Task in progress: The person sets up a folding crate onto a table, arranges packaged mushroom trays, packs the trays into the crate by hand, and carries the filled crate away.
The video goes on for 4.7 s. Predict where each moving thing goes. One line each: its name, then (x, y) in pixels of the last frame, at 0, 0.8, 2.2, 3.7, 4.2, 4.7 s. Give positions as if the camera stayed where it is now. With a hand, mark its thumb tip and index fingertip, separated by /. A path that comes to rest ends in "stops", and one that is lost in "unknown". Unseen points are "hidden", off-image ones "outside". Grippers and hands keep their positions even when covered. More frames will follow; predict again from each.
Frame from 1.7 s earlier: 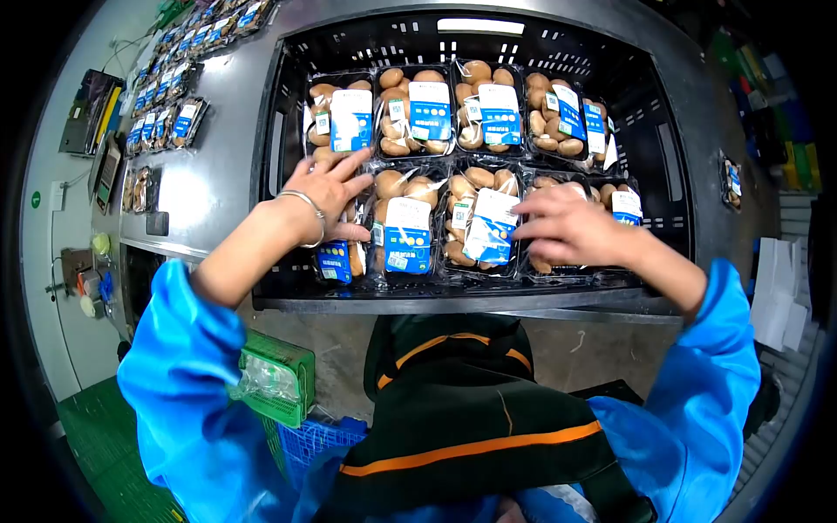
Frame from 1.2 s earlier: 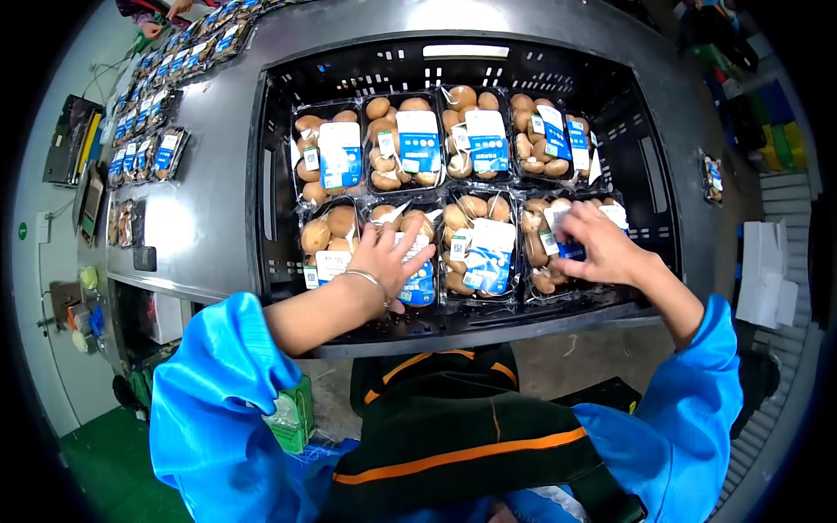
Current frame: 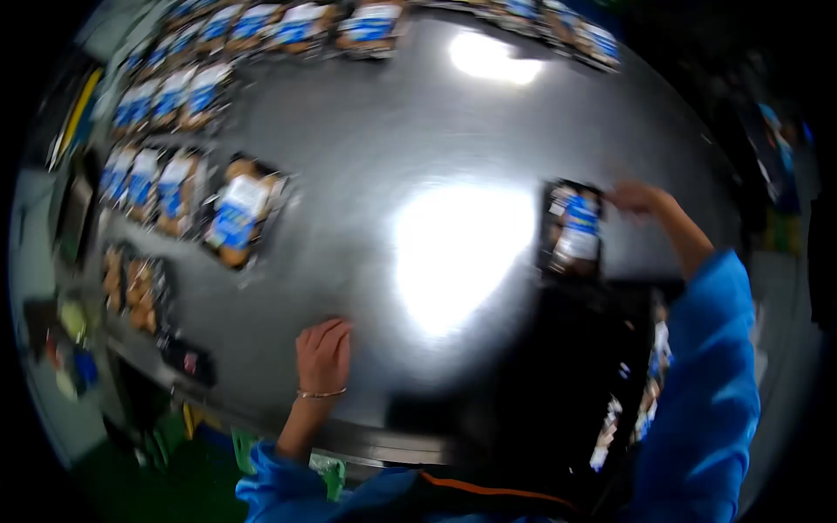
mushroom tray with blue label: (573, 229) (778, 355) (737, 360) (726, 333) hidden hidden
mushroom tray with blue label: (245, 212) (248, 211) (702, 380) (676, 379) stops
left hand: (345, 340)/(347, 327) (235, 264)/(240, 260) (682, 418)/(699, 393) (745, 432)/(754, 421) unknown
right hand: (597, 195)/(614, 211) (792, 369)/(793, 350) (716, 412)/(716, 402) (705, 342)/(711, 322) (715, 421)/(720, 402) unknown

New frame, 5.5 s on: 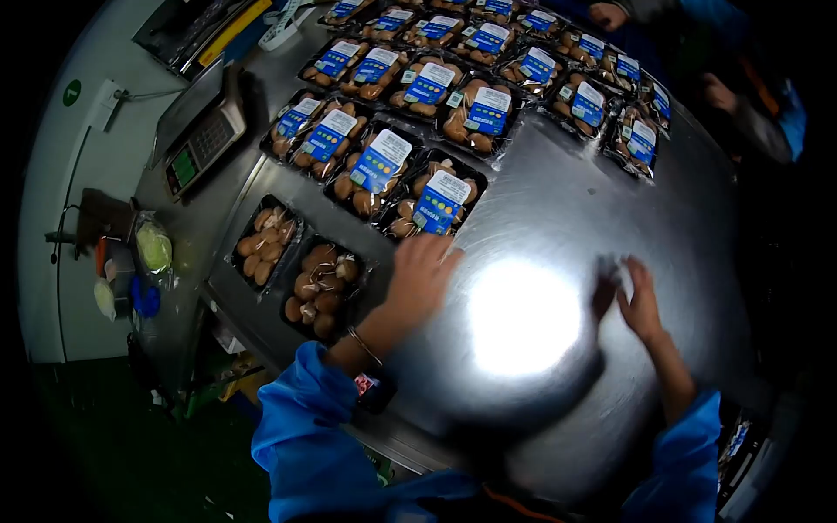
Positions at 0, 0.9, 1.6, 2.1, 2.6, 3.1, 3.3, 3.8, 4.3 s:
mushroom tray with blue label: (583, 105) (583, 105) (602, 210) (640, 245) (736, 408) hidden hidden (733, 462) (733, 462)
mushroom tray with blue label: (637, 141) (641, 141) (656, 218) (664, 257) (730, 429) hidden hidden (736, 483) (736, 483)
mushroom tray with blue label: (426, 86) (426, 86) (432, 82) (520, 163) (625, 498) (720, 482) (734, 485) (704, 459) (702, 443)
mushroom tray with blue label: (481, 115) (481, 115) (491, 114) (591, 193) (681, 499) hidden hidden (731, 472) (723, 486)
left hand: (442, 276)/(461, 250) (517, 166)/(524, 138) (445, 128)/(462, 105) (547, 196)/(555, 189) outside/(639, 522) unknown
right hand: (622, 291)/(624, 261) (608, 142)/(604, 127) (628, 259)/(631, 247) (679, 289)/(677, 279) unknown

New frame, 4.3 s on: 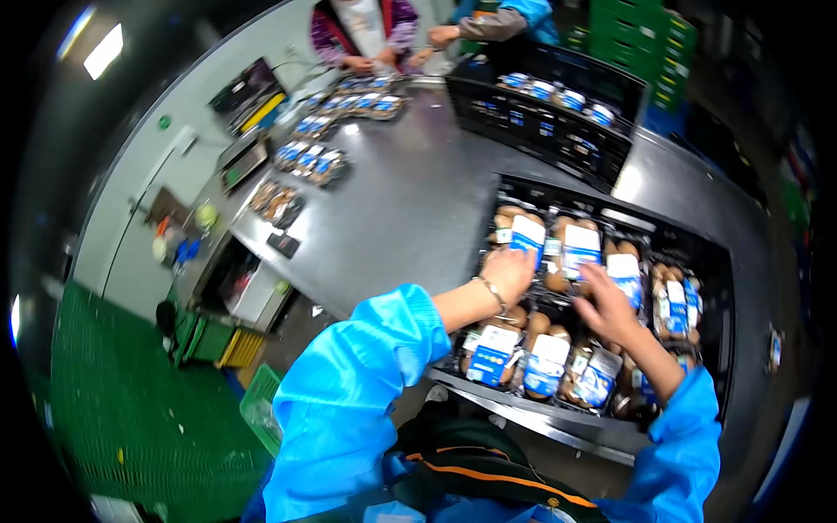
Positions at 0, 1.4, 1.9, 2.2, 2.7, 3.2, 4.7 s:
mushroom tray with blue label: (283, 149) (283, 149) (281, 149) (281, 149) (276, 157) (284, 152) (531, 289)
mushroom tray with blue label: (295, 152) (295, 152) (298, 151) (297, 156) (301, 159) (308, 156) (559, 330)
mushroom tray with blue label: (309, 156) (309, 156) (309, 156) (309, 157) (320, 165) (326, 179) (610, 361)
mushroom tray with blue label: (327, 162) (327, 162) (329, 162) (327, 160) (341, 159) (353, 165) (670, 366)
left hand: (518, 279)/(527, 256) (271, 162)/(274, 155) (276, 160)/(280, 156) (274, 163)/(277, 157) (280, 163)/(285, 157) (288, 159)/(290, 155) (536, 357)/(554, 336)
right hand: (578, 311)/(578, 277) (294, 172)/(289, 162) (300, 172)/(299, 171) (296, 168)/(293, 163) (310, 170)/(309, 168) (323, 177)/(322, 175) (662, 382)/(662, 374)

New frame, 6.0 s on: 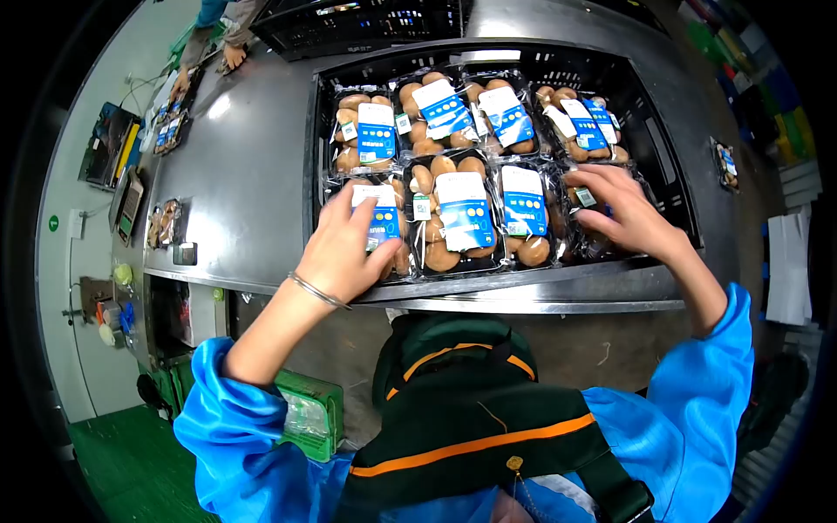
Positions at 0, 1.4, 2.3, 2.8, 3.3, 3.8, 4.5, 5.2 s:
mushroom tray with blue label: (573, 124) (577, 107) (568, 102) stops
mushroom tray with blue label: (373, 225) (379, 208) stops
mushroom tray with blue label: (526, 213) (537, 187) (531, 205) stops
mushroom tray with blue label: (726, 165) (726, 165) (726, 165) (722, 153) (716, 140) (619, 84) (605, 106) (615, 99)
left hand: (401, 243)/(382, 190) (526, 254)/(568, 209) (532, 227)/(556, 190) unknown
right hand: (582, 214)/(576, 171) (598, 113)/(596, 111) (721, 168)/(728, 152) unknown

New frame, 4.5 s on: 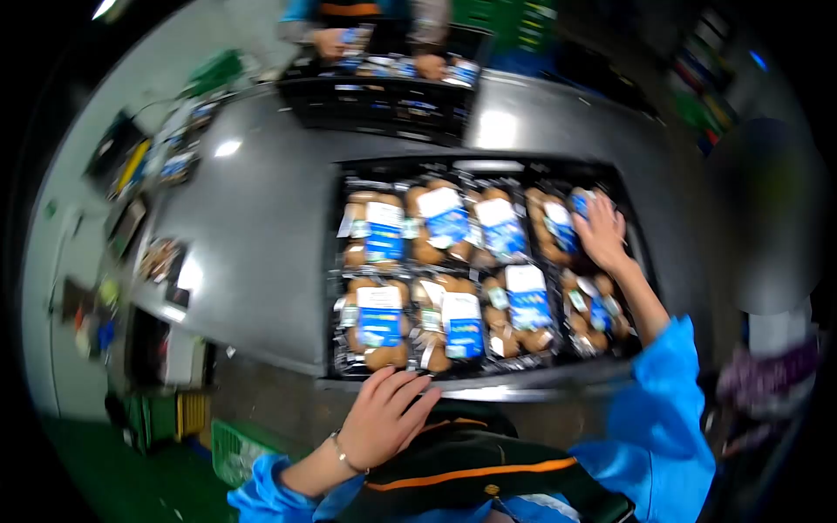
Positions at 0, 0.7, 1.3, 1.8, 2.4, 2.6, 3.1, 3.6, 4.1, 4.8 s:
black plastic crate: (484, 272) (484, 272) (484, 272) (484, 272) (484, 272) (484, 272) (484, 272) (484, 272) (524, 235) (662, 343)
mushroom tray with blue label: (588, 311) (588, 311) (588, 311) (588, 311) (588, 311) (588, 311) (597, 288) stops
mushroom tray with blue label: (178, 166) (178, 166) (168, 154) (187, 150) (349, 45) (669, 216) (664, 283) (666, 288) (634, 283) (634, 283)
left hand: (425, 412)/(439, 393) (196, 292)/(191, 272) (169, 168)/(167, 165) (193, 163)/(192, 162) (313, 58)/(320, 48) (592, 173)/(613, 176) (546, 318)/(575, 298) (528, 258)/(535, 214) (426, 183)/(409, 196) (705, 235)/(691, 230)
right hand: (572, 223)/(584, 200) (427, 230)/(427, 197) (251, 252)/(266, 243) (296, 247)/(299, 234) (278, 285)/(275, 264) (423, 404)/(423, 392) (638, 329)/(649, 310) (663, 291)/(674, 276) (653, 244)/(649, 243) (702, 466)/(702, 466)

